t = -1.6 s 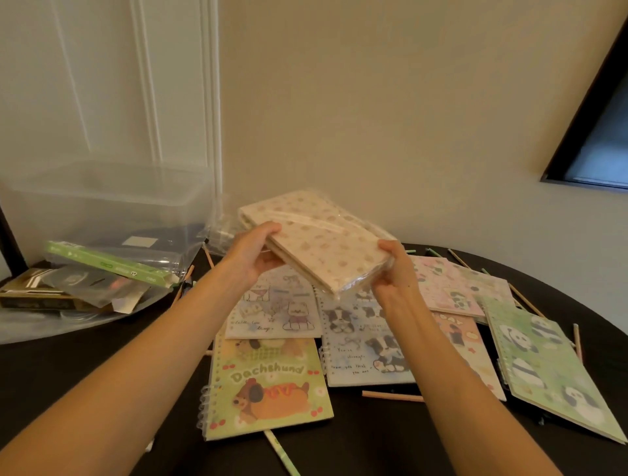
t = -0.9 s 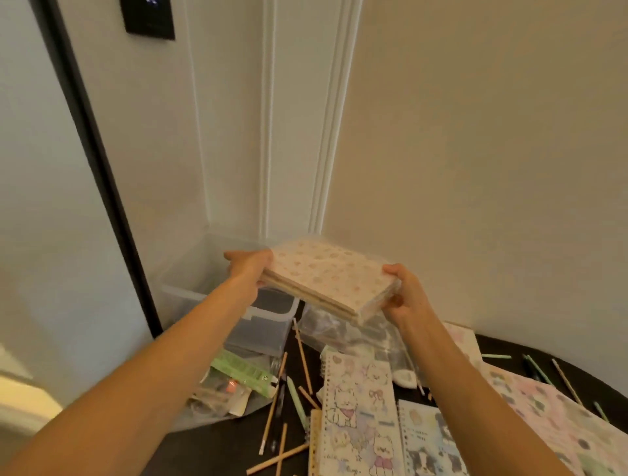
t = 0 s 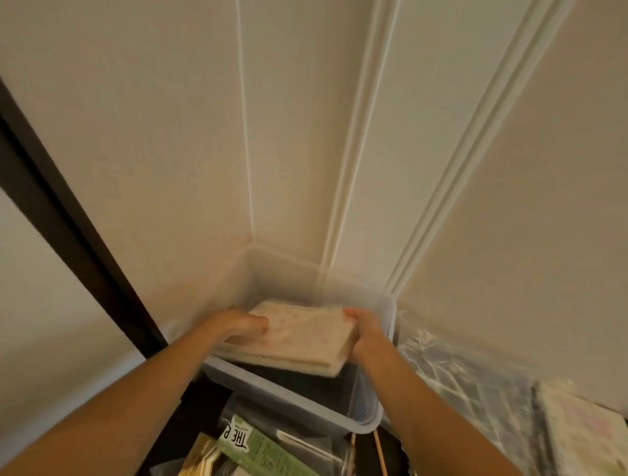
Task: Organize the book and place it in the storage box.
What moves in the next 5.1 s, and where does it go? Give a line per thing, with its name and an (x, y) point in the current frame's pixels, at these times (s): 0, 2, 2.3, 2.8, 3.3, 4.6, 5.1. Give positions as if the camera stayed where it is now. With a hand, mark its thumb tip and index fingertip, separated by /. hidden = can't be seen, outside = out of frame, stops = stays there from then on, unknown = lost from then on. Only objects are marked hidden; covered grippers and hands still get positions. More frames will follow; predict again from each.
plastic-wrapped cream patterned notebook pack: (289, 336) (280, 345) stops
clear plastic zip bag: (466, 388) (466, 388) (466, 388) (466, 388) (466, 388) outside outside
left hand: (267, 324)/(239, 313) (296, 299)/(299, 277) (427, 315)/(415, 292) outside/(489, 444) outside/(512, 466) outside outside
right hand: (338, 312)/(332, 315) (365, 328)/(362, 321) (502, 370)/(490, 362) outside outside outside outside

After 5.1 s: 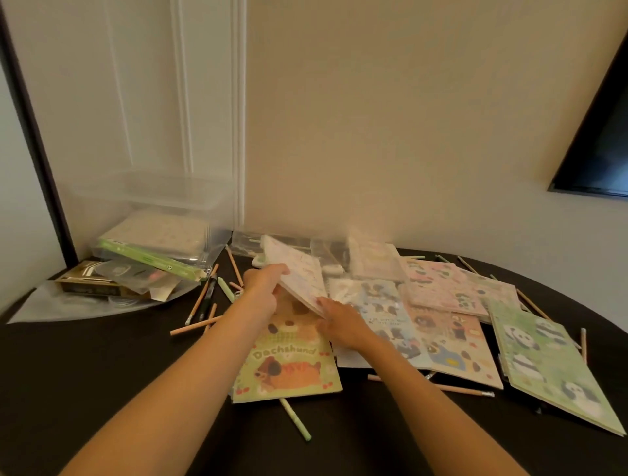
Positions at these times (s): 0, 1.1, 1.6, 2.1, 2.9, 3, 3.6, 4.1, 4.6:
white cartoon spiral notebook: (294, 275) (311, 253) (393, 282) (416, 342) (412, 318) (419, 315) (402, 286) (382, 268) (302, 265)
clear plastic zip bag: (371, 292) (371, 292) (371, 292) (371, 284) (363, 278) (364, 277) (382, 275) (385, 287) (320, 275)
left hand: (288, 272)/(276, 271) (264, 195)/(254, 213) (351, 327)/(336, 303) (331, 280)/(330, 284) (365, 300)/(364, 307) (370, 301)/(370, 307) (388, 286)/(386, 291) (342, 247)/(338, 247) (285, 272)/(282, 278)
right hand: (316, 319)/(314, 304) (353, 258)/(347, 250) (446, 301)/(439, 296) (459, 338)/(450, 323) (432, 310)/(436, 316) (432, 304)/(439, 306) (421, 313)/(417, 299) (381, 294)/(382, 283) (310, 290)/(313, 277)

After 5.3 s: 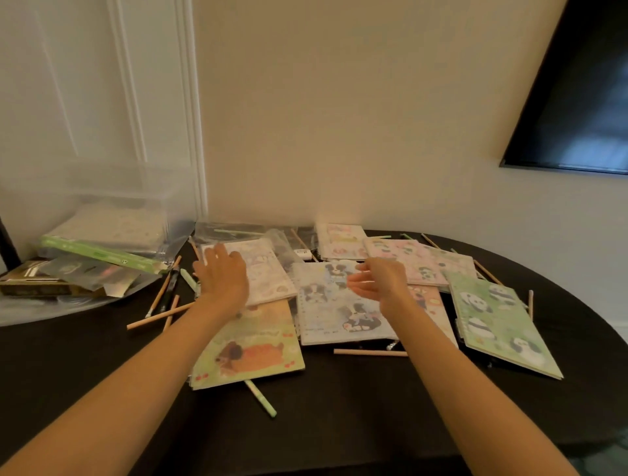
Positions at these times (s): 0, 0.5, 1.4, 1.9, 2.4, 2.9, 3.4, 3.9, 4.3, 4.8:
blue dog spiral notebook: (341, 301) (348, 300) (373, 232) (318, 263) (344, 323) (334, 292) (287, 295) (261, 269) (248, 264) (253, 264)
left hand: (236, 270)/(230, 258) (318, 294)/(311, 272) (330, 243)/(321, 242) (251, 237)/(260, 246) (249, 297)/(248, 300) (253, 286)/(256, 279) (269, 297)/(265, 293) (296, 278)/(298, 261) (301, 265)/(303, 258) (303, 283)/(303, 284)
right hand: (361, 274)/(353, 275) (366, 300)/(372, 295) (360, 260)/(368, 241) (359, 261)/(360, 247) (376, 291)/(370, 279) (385, 284)/(399, 267) (326, 304)/(323, 288) (309, 300)/(308, 279) (290, 284)/(285, 281) (295, 300)/(281, 289)

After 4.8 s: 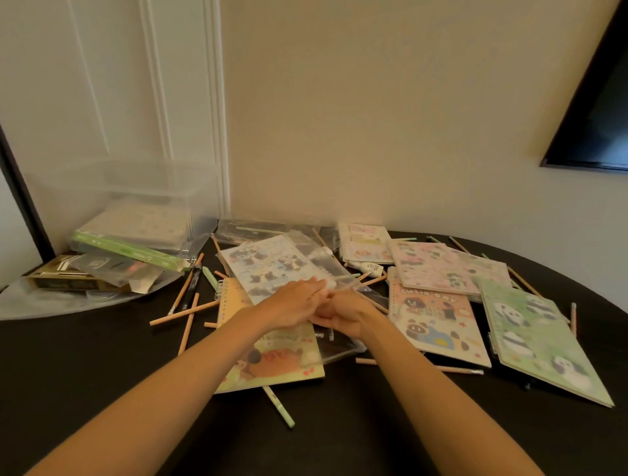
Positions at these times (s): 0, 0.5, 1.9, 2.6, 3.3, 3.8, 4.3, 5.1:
pink cartoon spiral notebook: (434, 267) (434, 267) (438, 241) (354, 254) (369, 309) (370, 293) (363, 296) (305, 297)
clear plastic zip bag: (292, 267) (308, 287) (308, 287) (308, 287) (287, 262) stops
left hand: (325, 287)/(325, 288) (373, 267)/(368, 272) (405, 234)/(412, 236) (306, 253)/(307, 252) (308, 314)/(308, 306) (281, 287)/(281, 294) (277, 303)/(289, 277) (306, 295)/(311, 272)
right hand: (316, 305)/(302, 292) (427, 288)/(419, 279) (472, 256)/(493, 253) (414, 274)/(408, 267) (419, 312)/(408, 290) (427, 310)/(422, 290) (432, 309)/(428, 288) (343, 327)/(342, 312)

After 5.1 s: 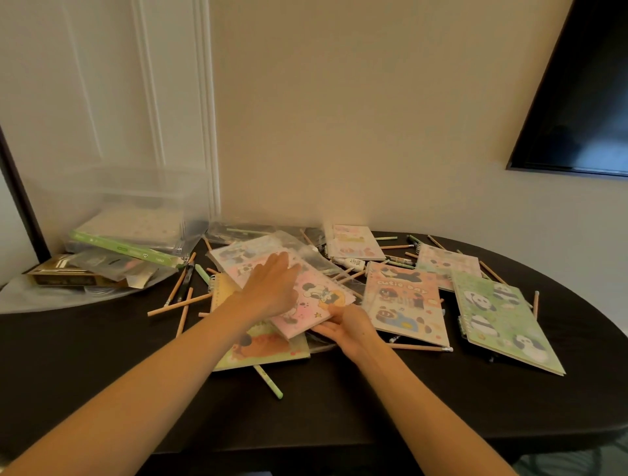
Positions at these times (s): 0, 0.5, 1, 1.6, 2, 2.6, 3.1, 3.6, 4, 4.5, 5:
pink cartoon spiral notebook: (292, 290) (265, 256) (255, 254) (262, 264) stops
green panda spiral notebook: (504, 320) (504, 320) (504, 320) (504, 320) (504, 320) (498, 312) (465, 273) (345, 246) (340, 256) (357, 308) (355, 289)
clear plastic zip bag: (275, 260) (276, 256) (274, 257) (273, 264) (260, 271) (260, 271) (260, 271) (260, 271) (260, 271) (274, 256) (280, 255)
left hand: (293, 284)/(297, 264) (308, 250)/(315, 246) (304, 255)/(312, 252) (304, 272)/(300, 282) (404, 262)/(407, 261) (493, 315)/(481, 307) (440, 263)/(446, 253) (301, 237)/(302, 223) (277, 242)/(293, 237) (283, 278)/(280, 283) (261, 266)/(256, 270)
right hand: (327, 312)/(326, 301) (299, 277)/(307, 262) (290, 272)/(290, 267) (316, 299)/(308, 289) (449, 285)/(443, 278) (523, 338)/(542, 331) (485, 284)/(482, 279) (384, 257)/(383, 245) (382, 262)/(382, 252) (399, 300)/(391, 285) (402, 289)/(397, 274)

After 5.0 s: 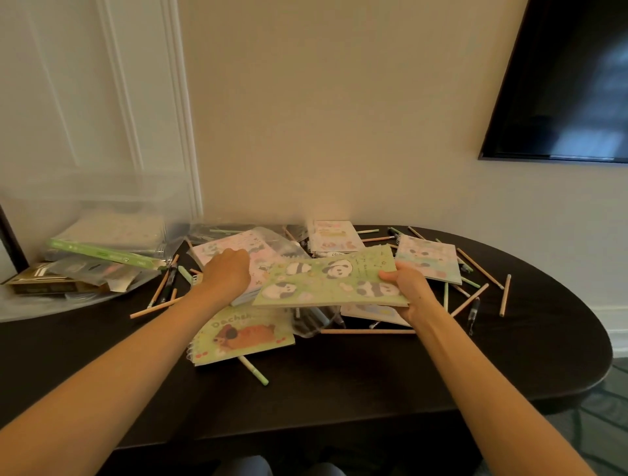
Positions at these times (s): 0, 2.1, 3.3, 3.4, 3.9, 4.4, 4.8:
green panda spiral notebook: (334, 280) (238, 248) (246, 257) stops
clear plastic zip bag: (263, 253) (257, 253) (266, 269) (266, 269) (261, 264) stops
left hand: (241, 263)/(236, 267) (277, 242)/(280, 253) (236, 309)/(256, 293) (240, 327)/(247, 303) (229, 274)/(231, 280) (215, 263)/(208, 282) (219, 271)/(208, 274)
right hand: (377, 277)/(372, 263) (265, 263)/(265, 255) (345, 271)/(304, 254) (342, 279)/(298, 264) (307, 259)/(303, 272) (306, 253)/(301, 268) (308, 269)/(304, 270)

